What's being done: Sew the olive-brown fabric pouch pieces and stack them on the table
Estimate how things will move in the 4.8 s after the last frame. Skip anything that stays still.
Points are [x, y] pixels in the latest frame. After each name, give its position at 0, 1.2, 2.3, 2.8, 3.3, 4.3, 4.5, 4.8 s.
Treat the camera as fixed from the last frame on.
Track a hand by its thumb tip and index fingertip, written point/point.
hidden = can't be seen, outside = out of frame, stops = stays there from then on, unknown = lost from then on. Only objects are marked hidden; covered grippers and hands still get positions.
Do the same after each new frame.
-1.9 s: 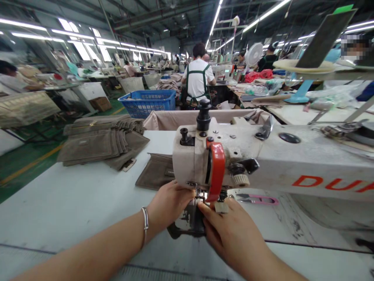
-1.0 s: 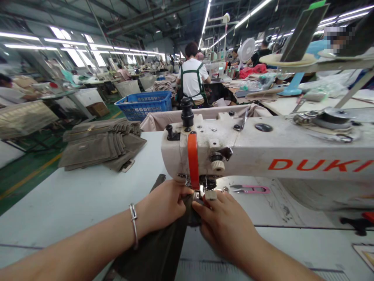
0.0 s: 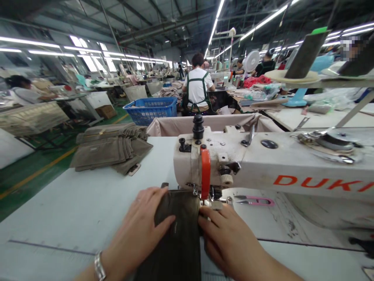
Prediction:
olive-brown fabric pouch: [174, 238] [173, 237] [174, 238] [176, 221] [177, 207] [174, 173] [174, 172] [169, 174]
left hand: [172, 216]/[172, 199] outside outside unknown
right hand: [211, 235]/[197, 226] outside outside unknown

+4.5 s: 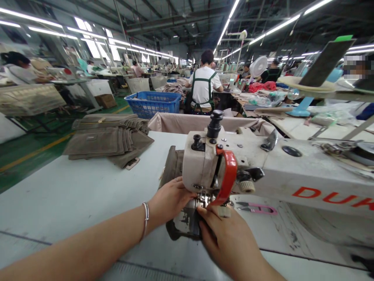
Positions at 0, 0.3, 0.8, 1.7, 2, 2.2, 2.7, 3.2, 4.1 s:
olive-brown fabric pouch: [175, 170] [170, 172] [158, 194] [162, 213] [162, 198] [163, 190] [167, 174] [164, 187] [164, 182]
left hand: [193, 195]/[198, 199] [192, 199]/[199, 202] [189, 224]/[190, 226] [191, 249]/[201, 234] [192, 227]/[201, 215] [193, 219]/[200, 209] [187, 209]/[194, 206] [194, 212]/[199, 213] [195, 203]/[197, 206]
right hand: [207, 222]/[199, 210] [207, 222]/[198, 211] [209, 225]/[199, 218] [212, 234]/[196, 221] [212, 229]/[199, 217] [213, 226]/[198, 211] [215, 211]/[217, 219] [207, 217]/[200, 216] [208, 209]/[201, 206]

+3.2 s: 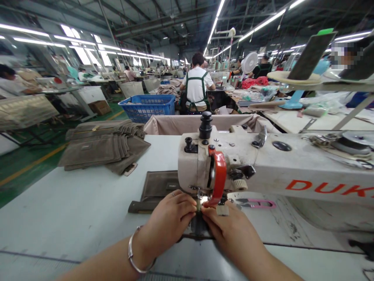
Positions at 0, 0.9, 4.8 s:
olive-brown fabric pouch: [163, 190] [164, 185] [91, 141]
left hand: [195, 212]/[199, 214] [195, 204]/[197, 207] [54, 121]/[71, 120]
right hand: [208, 216]/[201, 216] [208, 208]/[201, 206] unknown

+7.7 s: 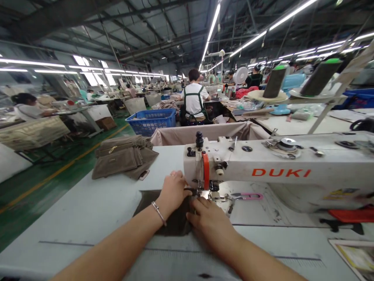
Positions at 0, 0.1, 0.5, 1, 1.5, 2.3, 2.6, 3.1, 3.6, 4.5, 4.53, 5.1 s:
olive-brown fabric pouch: [164, 212] [166, 207] [172, 207] [173, 210] [172, 209] [173, 206] [175, 207] [175, 206] [174, 203] [175, 197] stops
left hand: [191, 192]/[192, 188] [193, 188]/[194, 185] [195, 206]/[203, 199] [196, 209]/[205, 201] [195, 209]/[203, 202] [195, 206]/[204, 201] [196, 214]/[203, 201] [192, 220]/[203, 212] [194, 223]/[207, 216] [199, 216]/[204, 218] stops
right hand: [192, 221]/[188, 220] [196, 215]/[192, 214] [204, 220]/[197, 213] [207, 223]/[198, 215] [203, 229]/[196, 216] [204, 227]/[196, 216] [222, 230]/[204, 218] [215, 217]/[213, 217] [210, 236]/[202, 236] [216, 230]/[204, 223] stops

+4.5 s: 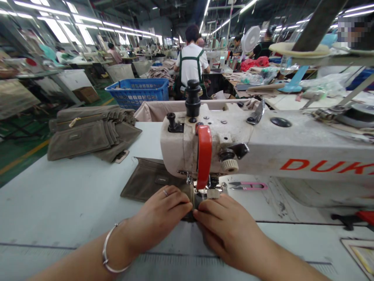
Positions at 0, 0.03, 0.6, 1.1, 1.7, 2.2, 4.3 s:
olive-brown fabric pouch: [158, 187] [158, 187] [158, 185] [156, 173] [154, 166] [169, 235] [168, 213]
left hand: [187, 211]/[193, 211] [187, 211]/[193, 212] [188, 211]/[195, 212] [189, 197]/[192, 198] [187, 183]/[187, 186] [189, 200]/[193, 199] [178, 268]/[194, 248]
right hand: [207, 227]/[193, 218] [207, 227]/[193, 219] [207, 228]/[192, 218] [203, 214]/[192, 200] [202, 211]/[193, 195] [203, 212]/[196, 206] unknown

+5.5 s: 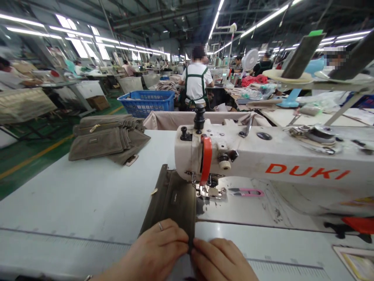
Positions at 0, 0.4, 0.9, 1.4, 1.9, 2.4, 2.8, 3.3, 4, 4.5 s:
olive-brown fabric pouch: [173, 204] [173, 193] [172, 179] [172, 165] [171, 164] [160, 215] [161, 215] [162, 193] [162, 176] [161, 180]
left hand: [183, 248]/[195, 258] [181, 227]/[195, 232] [184, 206]/[195, 209] [187, 188]/[194, 194] [187, 188]/[193, 191] [191, 244]/[197, 217] [189, 239]/[199, 229] [189, 214]/[198, 204] [185, 202]/[191, 200] [191, 200]/[196, 201]
right hand: [201, 258]/[194, 251] [201, 239]/[190, 232] [202, 220]/[191, 209] [204, 208]/[196, 197] [203, 206]/[195, 197] [209, 215]/[196, 212] [209, 218]/[194, 214] [208, 212]/[195, 202] [212, 196]/[216, 206] [203, 206]/[197, 205]

